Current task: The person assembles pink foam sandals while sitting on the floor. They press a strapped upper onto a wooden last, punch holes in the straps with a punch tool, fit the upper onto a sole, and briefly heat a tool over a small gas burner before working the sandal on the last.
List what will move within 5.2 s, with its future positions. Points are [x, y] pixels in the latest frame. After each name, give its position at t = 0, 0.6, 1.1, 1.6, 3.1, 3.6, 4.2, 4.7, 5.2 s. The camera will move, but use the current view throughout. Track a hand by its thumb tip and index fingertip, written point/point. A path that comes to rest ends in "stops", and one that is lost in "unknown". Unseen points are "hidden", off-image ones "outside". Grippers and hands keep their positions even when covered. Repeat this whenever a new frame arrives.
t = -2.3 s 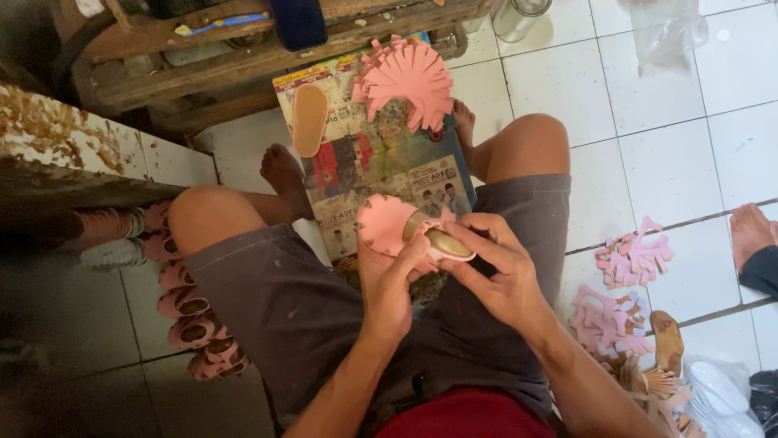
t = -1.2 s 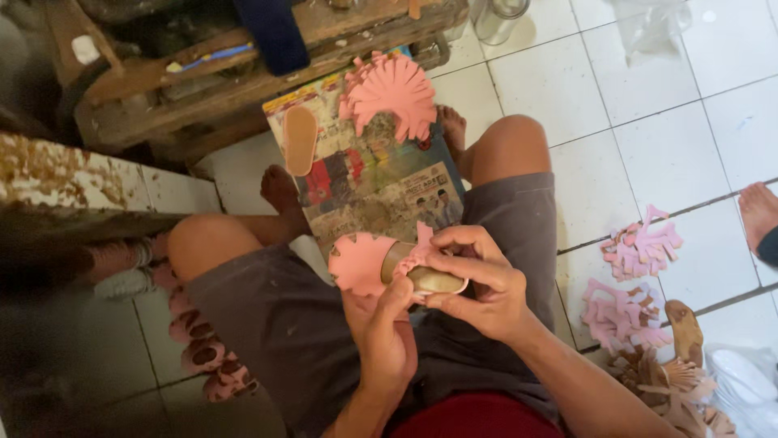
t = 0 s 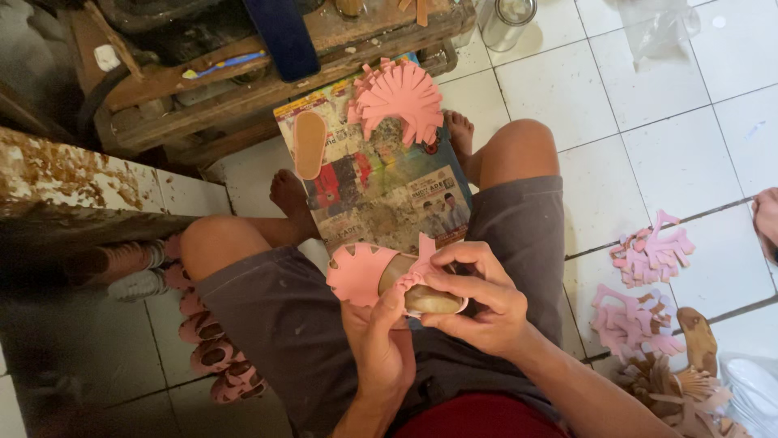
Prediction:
pink sandal on a wooden last: [393, 279] [407, 202] [369, 201] [280, 283] [298, 284] [294, 280] [307, 284] [318, 294] [324, 304]
left hand: [394, 292]/[383, 263] [422, 247]/[404, 237] [373, 258]/[352, 251] [285, 281]/[274, 282] [298, 288]/[292, 286] [296, 281]/[288, 277] [315, 314]/[291, 290] [323, 332]/[304, 326] [324, 338]/[305, 331]
right hand: [425, 323]/[431, 276] [455, 224]/[439, 218] [403, 244]/[393, 235] [284, 279]/[270, 272] [295, 269]/[282, 260] [294, 275]/[291, 266] [311, 300]/[291, 237] [323, 319]/[301, 277] [311, 288]/[297, 280]

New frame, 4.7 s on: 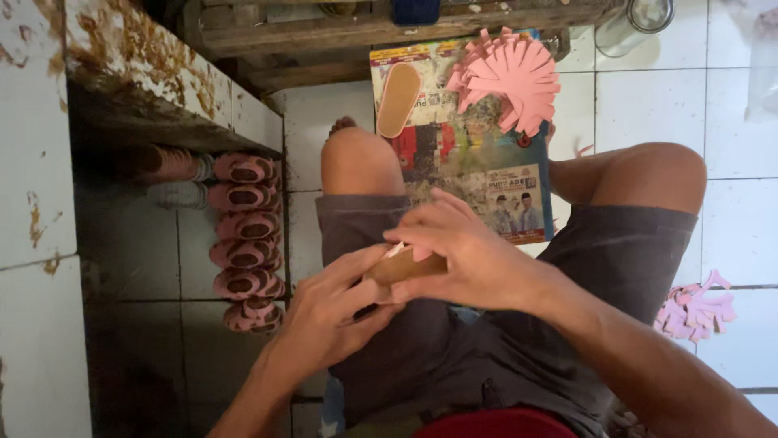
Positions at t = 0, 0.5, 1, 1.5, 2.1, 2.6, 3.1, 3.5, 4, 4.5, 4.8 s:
pink sandal on a wooden last: [405, 264] [407, 277] [443, 230] [453, 233] [455, 261] [384, 240] [382, 250] [400, 248] [429, 202] [467, 233] [470, 279]
left hand: [398, 305]/[385, 294] [395, 310]/[381, 299] [395, 288]/[427, 281] [402, 271]/[463, 258] [407, 283]/[435, 273] [382, 266]/[368, 253] [385, 276]/[365, 265] [393, 271]/[368, 268] [445, 256]/[400, 235] [466, 267]/[438, 199] [455, 282]/[454, 244]
right hand: [404, 292]/[392, 241] [398, 256]/[387, 243] [435, 194]/[423, 186] [433, 188]/[426, 203] [448, 241]/[462, 206] [386, 227]/[368, 205] [401, 243]/[377, 231] [400, 241]/[370, 198] [475, 227]/[455, 181] [485, 261]/[477, 211] [499, 279]/[476, 236]

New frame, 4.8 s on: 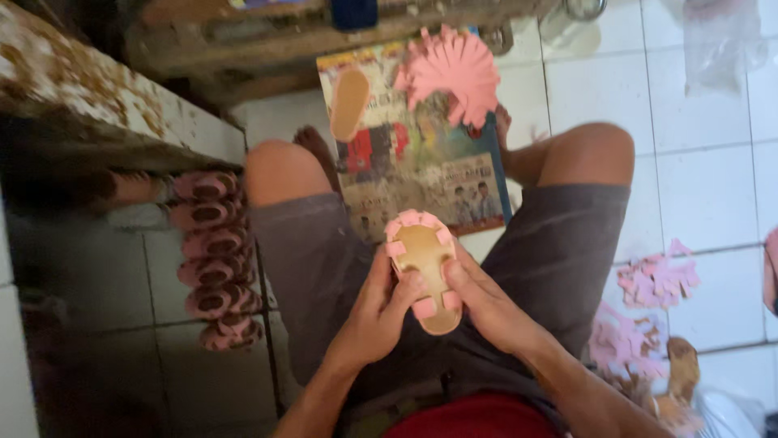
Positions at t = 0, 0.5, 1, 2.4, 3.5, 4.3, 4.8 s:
pink sandal on a wooden last: [424, 269] [427, 325] [421, 341] [215, 256] [206, 274] [281, 220] [316, 198]
reddish-brown metal tube tool: hidden hidden hidden [264, 198] [223, 164] [391, 263] [221, 219]
left hand: [411, 274]/[409, 237] [407, 301]/[424, 286] [405, 315]/[415, 315] [182, 273]/[212, 223] [180, 278]/[237, 228] [250, 208]/[265, 177] [303, 175]/[299, 150]
right hand: [448, 266]/[428, 227] [439, 285]/[414, 270] [432, 313]/[409, 294] [316, 276]/[313, 250] [303, 219]/[296, 214] [443, 237]/[432, 226] [365, 244]/[348, 206]

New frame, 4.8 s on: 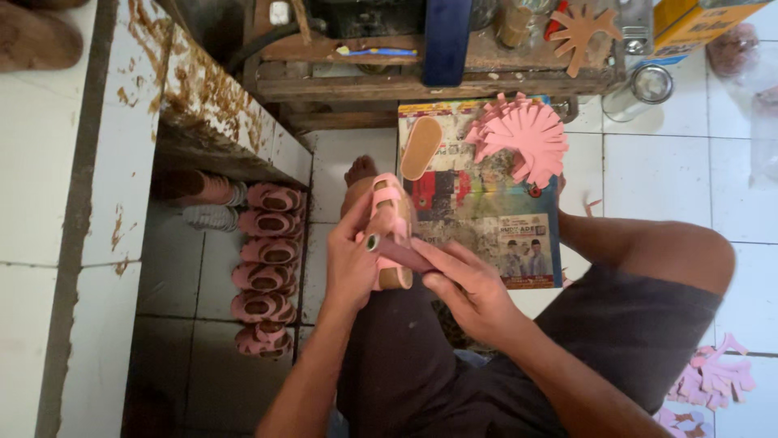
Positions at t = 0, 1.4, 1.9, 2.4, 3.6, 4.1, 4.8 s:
pink sandal on a wooden last: [390, 231] [401, 236] [401, 241] [400, 242] [387, 248] [389, 258] [396, 260]
reddish-brown metal tube tool: [405, 254] [409, 244] [410, 221] [418, 223] [482, 213] [413, 238] [441, 229]
left hand: [385, 210]/[382, 186] [399, 219]/[396, 194] [395, 224]/[392, 199] [385, 222]/[392, 206] [387, 245]/[388, 199] [418, 265]/[416, 207] [422, 267]/[428, 222]
right hand: [433, 283]/[424, 245] [442, 284]/[437, 255] [437, 254]/[433, 225] [440, 263]/[436, 233] [487, 243]/[476, 220] [434, 256]/[428, 227] [464, 247]/[455, 221]

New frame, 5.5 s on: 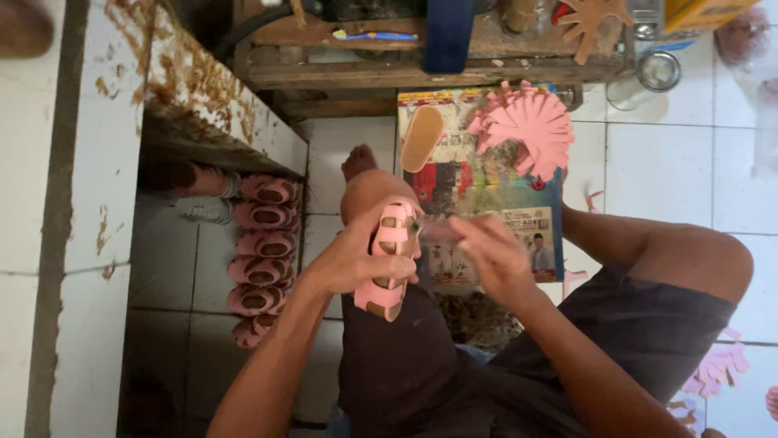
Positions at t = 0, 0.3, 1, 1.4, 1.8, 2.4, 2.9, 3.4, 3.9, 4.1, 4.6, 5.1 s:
pink sandal on a wooden last: [389, 258] [391, 265] [407, 240] [412, 246] [409, 247] [403, 248] [405, 256] [418, 256] [410, 243] [416, 243] [490, 289] [396, 249]
reddish-brown metal tube tool: [440, 230] [417, 245] [454, 243] [456, 251] [451, 253] [438, 248] [460, 241] [434, 240] [448, 251] [447, 246] [500, 197] [430, 292]
left hand: [408, 263]/[419, 219] [410, 269]/[424, 221] [431, 271]/[432, 209] [430, 278]/[434, 217] [430, 275]/[431, 213] [425, 266]/[423, 205] [425, 272]/[426, 212] [433, 275]/[437, 214] [427, 265]/[430, 203] [432, 261]/[433, 199] [498, 273]/[423, 209] [374, 223]/[395, 217]
right hand: [458, 238]/[451, 212] [432, 252]/[426, 233] [467, 251]/[465, 225] [474, 257]/[471, 232] [464, 266]/[464, 241] [454, 253]/[449, 226] [468, 252]/[461, 223] [466, 263]/[465, 237] [466, 258]/[463, 231] [467, 261]/[466, 235] [484, 244]/[477, 222] [456, 293]/[454, 267]

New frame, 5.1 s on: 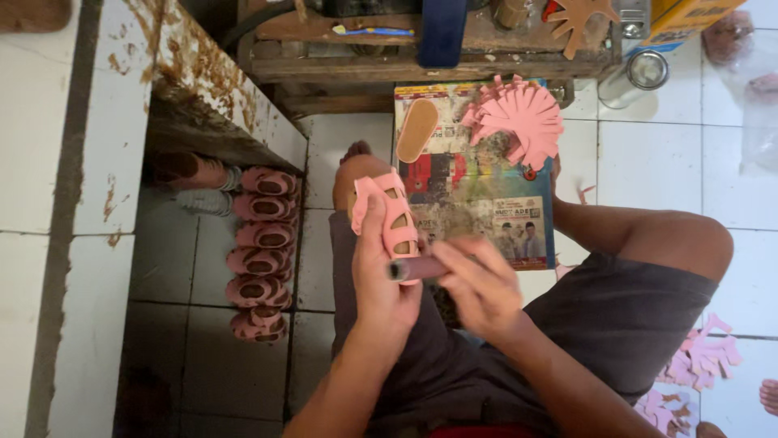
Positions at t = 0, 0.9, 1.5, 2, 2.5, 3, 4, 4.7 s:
pink sandal on a wooden last: [389, 226] [389, 230] [372, 224] [369, 221] [376, 222] [379, 221] [382, 228] [385, 235]
reddish-brown metal tube tool: [421, 268] [448, 254] [474, 226] [428, 245] [437, 245] [397, 273] [430, 225] [423, 214]
left hand: [368, 201]/[388, 197] [369, 199]/[395, 198] [346, 210]/[352, 185] [367, 198]/[345, 179] [376, 197]/[351, 175] [380, 194]/[358, 171] [383, 208]/[367, 182] [382, 207]/[368, 180]
right hand: [446, 269]/[444, 242] [460, 259]/[457, 233] [488, 244]/[482, 219] [441, 250]/[432, 226] [449, 253]/[443, 228] [430, 270]/[425, 248] [448, 234]/[440, 212] [441, 225]/[434, 199]

